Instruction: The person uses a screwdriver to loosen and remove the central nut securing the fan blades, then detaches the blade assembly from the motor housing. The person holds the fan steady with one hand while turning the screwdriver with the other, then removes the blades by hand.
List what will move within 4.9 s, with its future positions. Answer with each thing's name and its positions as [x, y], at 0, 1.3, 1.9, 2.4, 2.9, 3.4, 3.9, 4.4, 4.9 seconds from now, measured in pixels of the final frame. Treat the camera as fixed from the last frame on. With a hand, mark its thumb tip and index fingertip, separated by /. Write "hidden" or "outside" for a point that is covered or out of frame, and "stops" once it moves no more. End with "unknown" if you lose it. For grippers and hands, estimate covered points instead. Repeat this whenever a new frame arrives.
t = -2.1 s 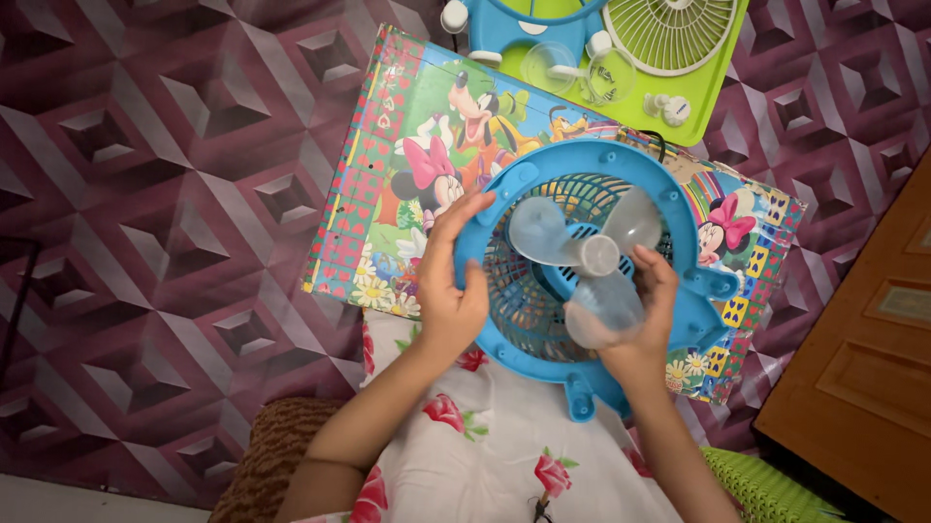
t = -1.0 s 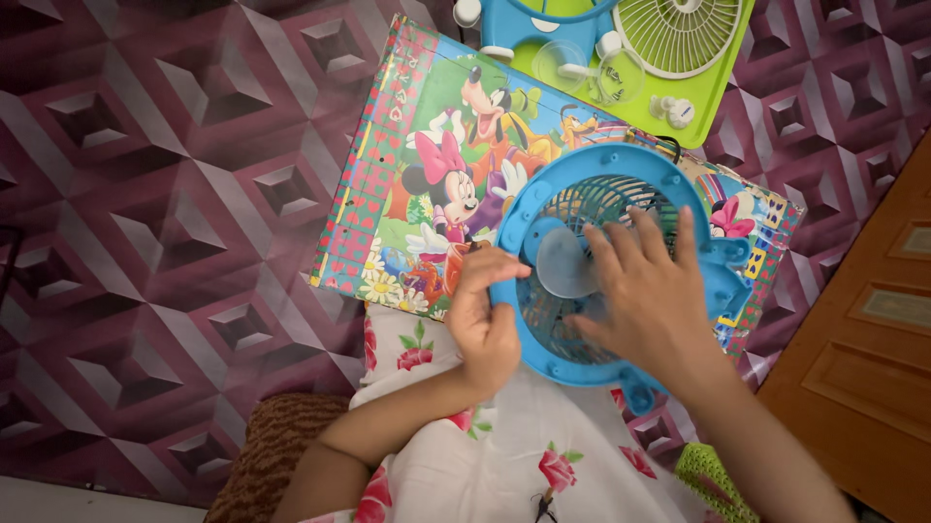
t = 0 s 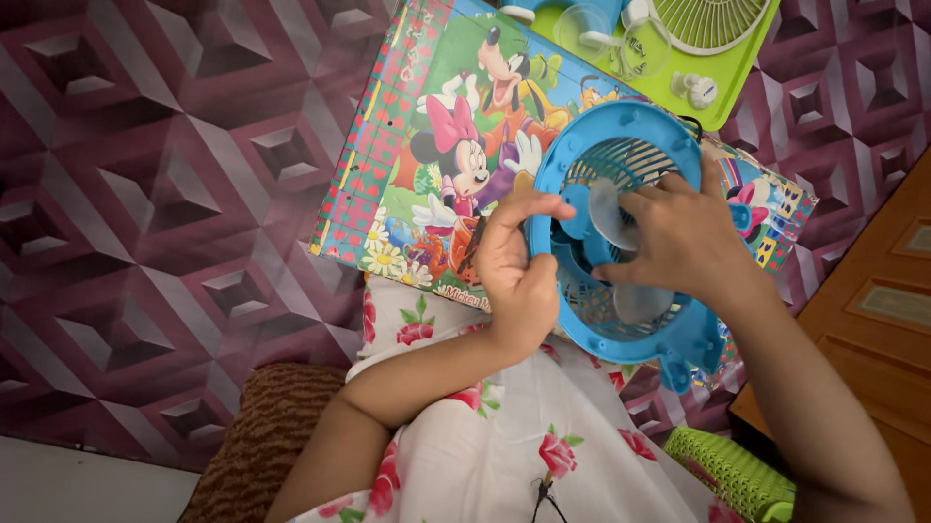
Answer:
blue plastic fan housing: [626, 235] [633, 218] [629, 206] [631, 207] [631, 205] [624, 200] [598, 203] [573, 196] [551, 193]
translucent three-blade fan propeller: [644, 243] [645, 221] [643, 212] [644, 209] [639, 208] [634, 203] [606, 209] [596, 183] [572, 189]
left hand: [544, 258]/[552, 202] [559, 223]/[564, 152] [545, 220]/[553, 149] [544, 219]/[551, 148] [544, 220]/[552, 156] [538, 195]/[546, 125] [492, 136]/[519, 51] [595, 232]/[595, 110] [531, 259]/[617, 144]
right hand: [605, 280]/[635, 220] [608, 264]/[639, 201] [622, 248]/[642, 177] [624, 250]/[655, 185] [623, 247]/[649, 182] [597, 242]/[616, 142] [700, 260]/[711, 225] [604, 329]/[671, 254] [571, 318]/[614, 249]

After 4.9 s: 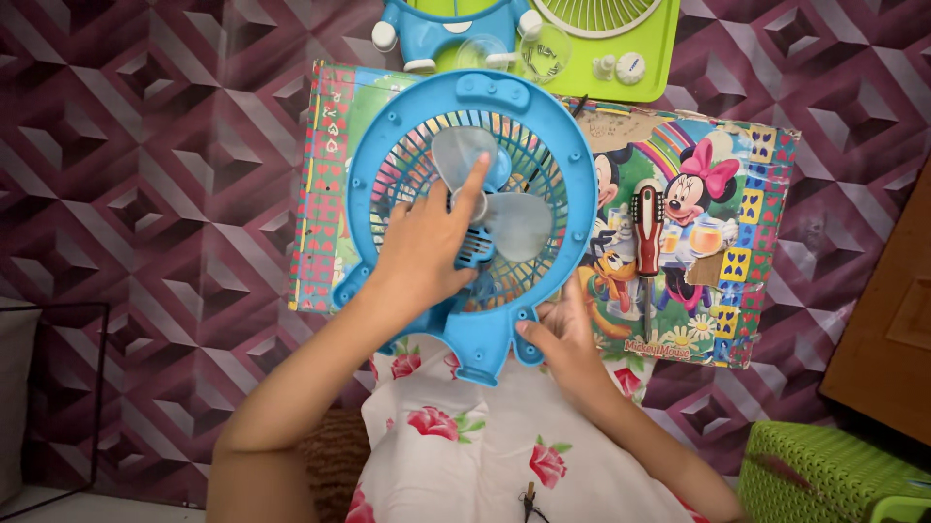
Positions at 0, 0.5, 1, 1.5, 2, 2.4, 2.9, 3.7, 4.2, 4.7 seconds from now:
blue plastic fan housing: [468, 212] [475, 206] [468, 204] [468, 204] [462, 196] [459, 191] [477, 197] [501, 229] [507, 226] [510, 223]
translucent three-blade fan propeller: [470, 205] [475, 199] [470, 198] [470, 197] [473, 187] [468, 177] [475, 191] [512, 215] [529, 212] [528, 212]
left hand: [467, 277]/[482, 155] [495, 256]/[477, 139] [489, 254]/[468, 138] [487, 251]/[469, 137] [503, 248]/[522, 143] [517, 196]/[519, 71] [370, 198]/[298, 127] [442, 290]/[381, 227] [477, 336]/[386, 211] [488, 340]/[393, 205]
right hand: [518, 324]/[557, 245] [524, 292]/[562, 231] [524, 291]/[574, 231] [539, 281]/[572, 227] [533, 281]/[571, 227] [530, 278]/[568, 224] [576, 251]/[599, 199] [492, 268]/[523, 133] [512, 267]/[532, 131] [508, 268]/[530, 134]

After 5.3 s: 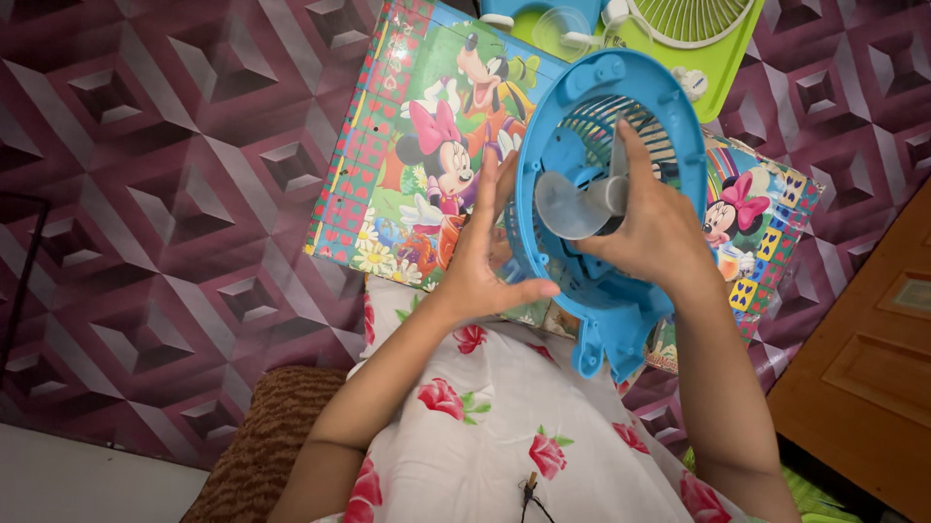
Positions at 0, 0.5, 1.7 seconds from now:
blue plastic fan housing: [610, 200] [613, 196] [626, 192]
translucent three-blade fan propeller: [611, 196] [609, 195] [642, 178]
left hand: [557, 293]/[483, 152] [529, 261]/[474, 155] [552, 253]/[484, 128]
right hand: [578, 244]/[628, 120] [580, 237]/[635, 117] [616, 230]/[646, 106]

